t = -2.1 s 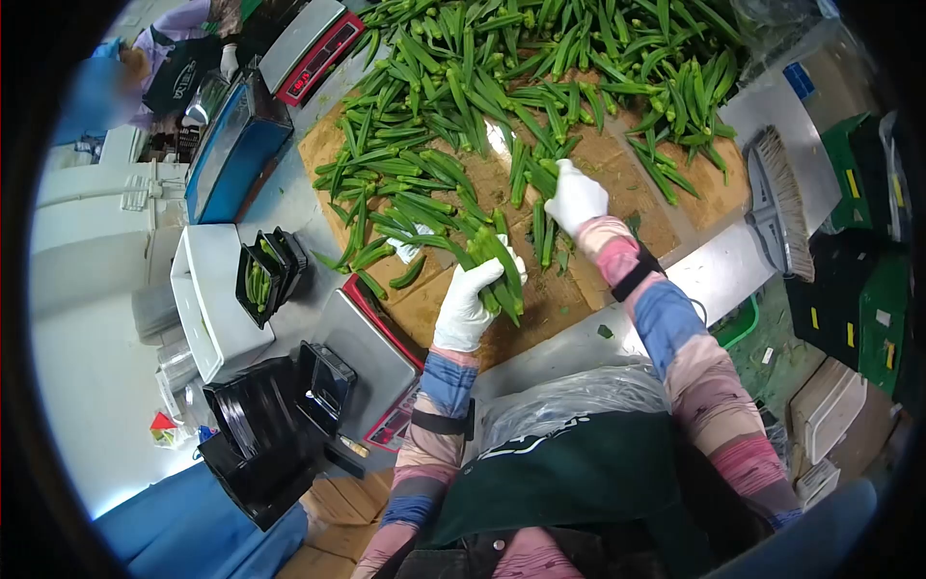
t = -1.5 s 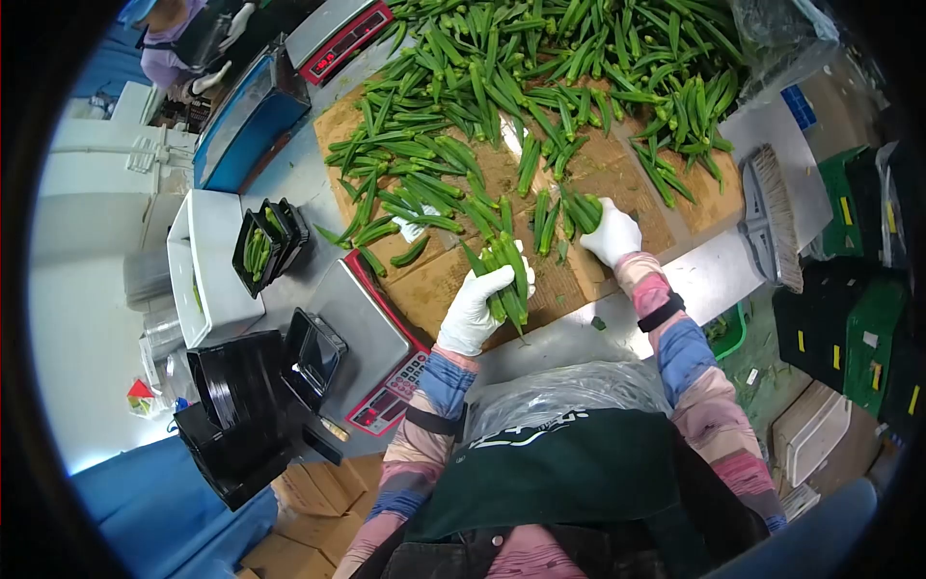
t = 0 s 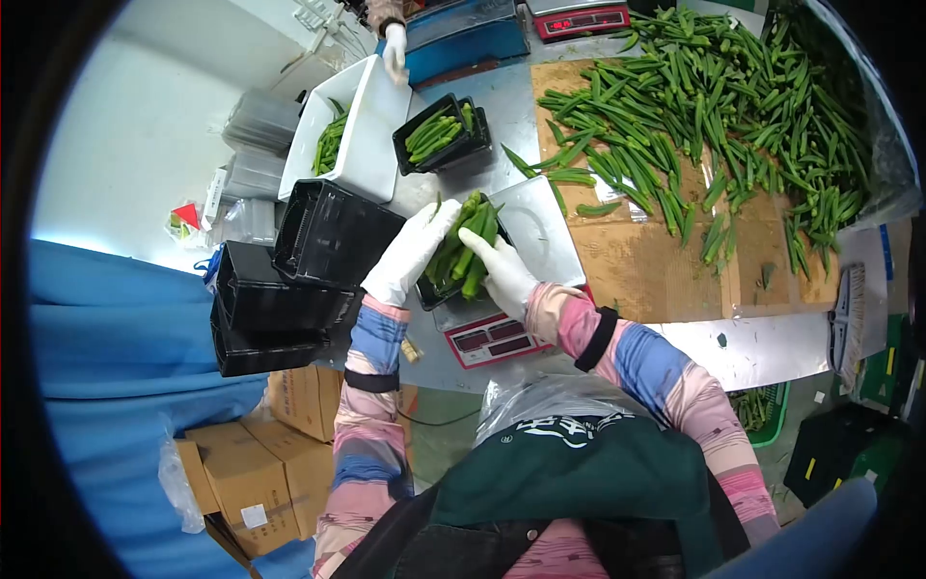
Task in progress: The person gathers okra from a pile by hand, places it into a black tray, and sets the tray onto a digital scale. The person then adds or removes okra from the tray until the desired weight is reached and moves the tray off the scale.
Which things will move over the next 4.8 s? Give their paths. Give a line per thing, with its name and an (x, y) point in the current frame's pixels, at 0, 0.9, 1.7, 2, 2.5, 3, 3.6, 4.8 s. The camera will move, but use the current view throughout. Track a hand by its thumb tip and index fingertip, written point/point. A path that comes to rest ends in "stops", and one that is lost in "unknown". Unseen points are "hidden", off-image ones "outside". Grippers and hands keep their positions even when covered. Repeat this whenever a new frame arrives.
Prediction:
black plastic tray: (460, 261) (458, 252) (441, 126) stops
black plastic tray: hidden hidden hidden hidden hidden (307, 220) (474, 242) (477, 255)
bunch of okra: (466, 243) (460, 254) (442, 125) (446, 131) stops
left hand: (454, 209)/(467, 210) (412, 281)/(416, 280) (414, 150)/(416, 147) (425, 136)/(416, 126) (403, 136)/(390, 122) (315, 227)/(317, 227) (478, 284)/(481, 273) (671, 132)/(640, 103)
right hand: (463, 234)/(464, 233) (649, 323)/(638, 329) (651, 326)/(638, 334) (651, 328)/(640, 336) (651, 328)/(639, 337) (650, 324)/(638, 334) (639, 325)/(629, 331) (766, 186)/(773, 172)

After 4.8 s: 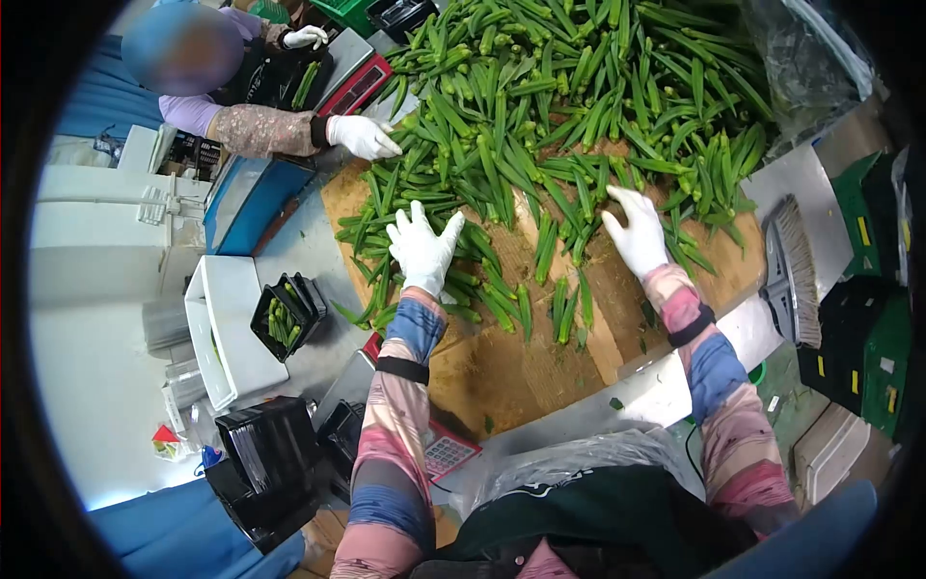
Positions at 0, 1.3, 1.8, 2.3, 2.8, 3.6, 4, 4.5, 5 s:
heap of okra: (485, 166) (489, 116) (532, 229) (532, 293) (547, 295) (555, 307) (551, 299) stops
okra pod: hidden hidden hidden hidden hidden hidden hidden (566, 394) (570, 431)
bunch of okra: hidden hidden hidden (540, 418) (539, 429) (539, 429) (559, 430) (537, 420) (537, 420)
left hand: (458, 220)/(412, 202) (487, 147)/(478, 121) (532, 274)/(502, 222) (520, 428)/(518, 381) (520, 333)/(522, 290) (544, 379)/(556, 343) (565, 448)/(570, 418) (492, 466)/(490, 450) (480, 447)/(477, 429)
right hand: (606, 216)/(612, 187) (489, 143)/(535, 112) (540, 254)/(549, 218) (685, 320)/(708, 273) (604, 305)/(589, 257) (579, 374)/(566, 333) (654, 379)/(660, 332) (580, 420)/(581, 399) (577, 426)/(562, 419)

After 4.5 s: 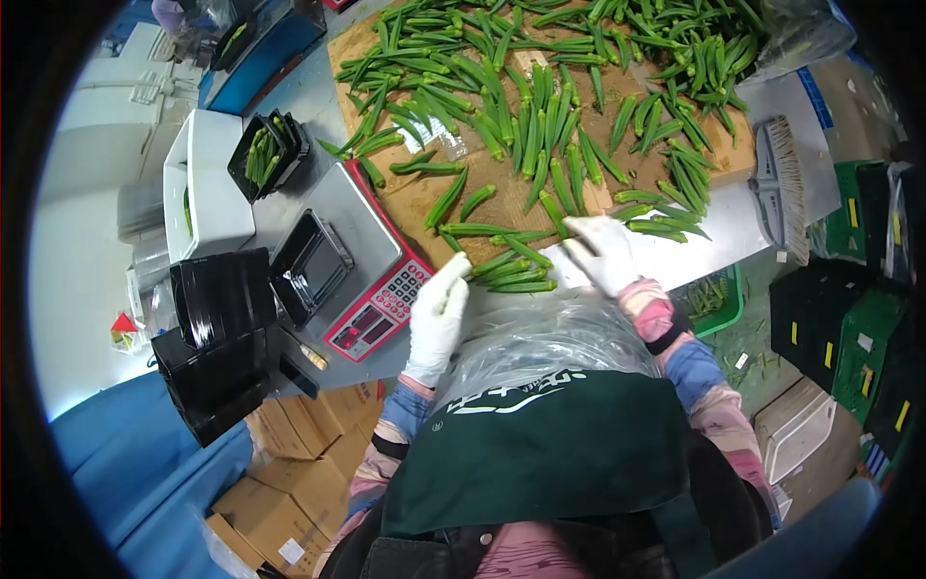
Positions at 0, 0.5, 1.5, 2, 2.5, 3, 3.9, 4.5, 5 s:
okra pod: (554, 214) (554, 262) (612, 250) (736, 306) hidden hidden hidden hidden hidden
bunch of okra: (514, 272) (514, 272) (514, 272) (514, 272) (515, 271) (519, 275) (529, 279) (463, 197) (487, 191)
handful of okra: hidden hidden hidden hidden (665, 227) (629, 232) (614, 207) (577, 168) (599, 147)
left hand: (463, 286)/(464, 266) (452, 261)/(452, 239) (495, 241)/(502, 228) (511, 246)/(514, 231) (490, 269)/(492, 255) (492, 259)/(508, 239) (512, 292)/(511, 277) (454, 211)/(443, 198) (477, 198)/(466, 181)
right hand: (567, 248)/(570, 223) (563, 254)/(546, 248) (611, 260)/(618, 242) (730, 313)/(736, 297) (649, 238)/(660, 226) (621, 244)/(632, 231) (603, 216)/(608, 196) (582, 187)/(592, 160) (598, 169)/(616, 142)

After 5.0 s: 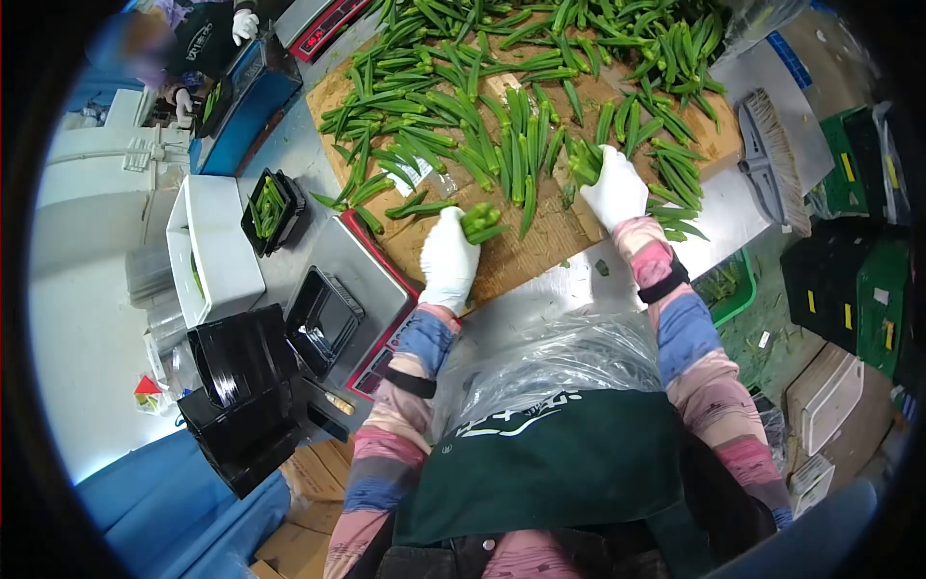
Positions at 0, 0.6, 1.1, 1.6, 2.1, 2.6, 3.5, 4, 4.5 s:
bunch of okra: (482, 223) (479, 238) (532, 293) (416, 309) (313, 335) (303, 342) stops
handful of okra: (583, 162) (598, 186) (560, 285) hidden hidden hidden hidden hidden hidden
okra pod: hidden hidden (449, 274) (449, 274) (449, 274) (449, 274) (423, 248) (398, 317) (433, 320)
left hand: (472, 233)/(459, 218) (500, 249)/(493, 228) (480, 286)/(522, 266) (421, 333)/(406, 284) (291, 345)/(278, 308) (277, 376)/(273, 368) (265, 370)/(257, 362) (279, 394)/(277, 386) (305, 340)/(304, 337)
right hand: (585, 184)/(599, 154) (590, 198)/(579, 178) (559, 283)/(539, 270) (422, 319)/(413, 289) (347, 329)/(341, 315) (587, 261)/(576, 253) (450, 266)/(454, 258) (401, 317)/(393, 307) (438, 321)/(432, 315)

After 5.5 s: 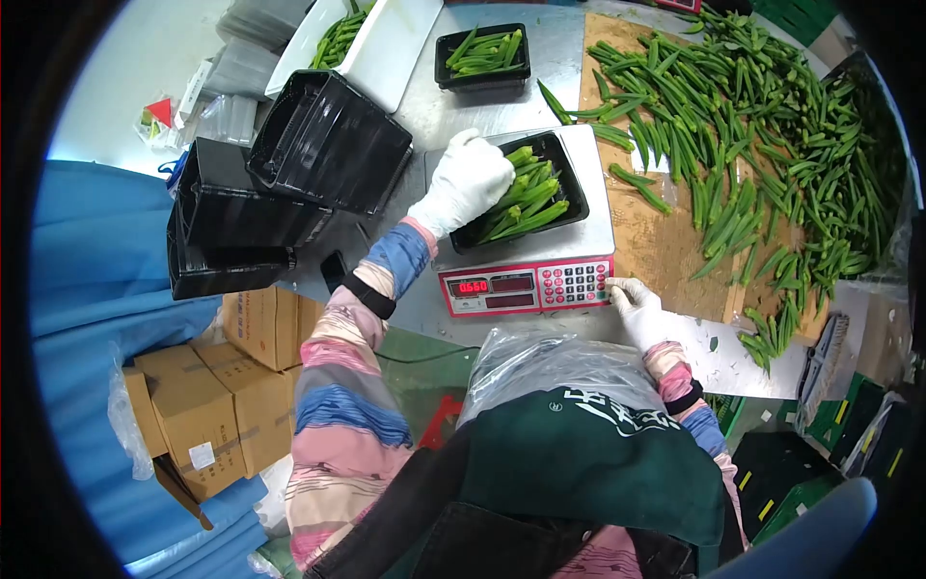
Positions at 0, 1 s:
left hand: (504, 178)/(496, 179) (455, 206)/(442, 192)

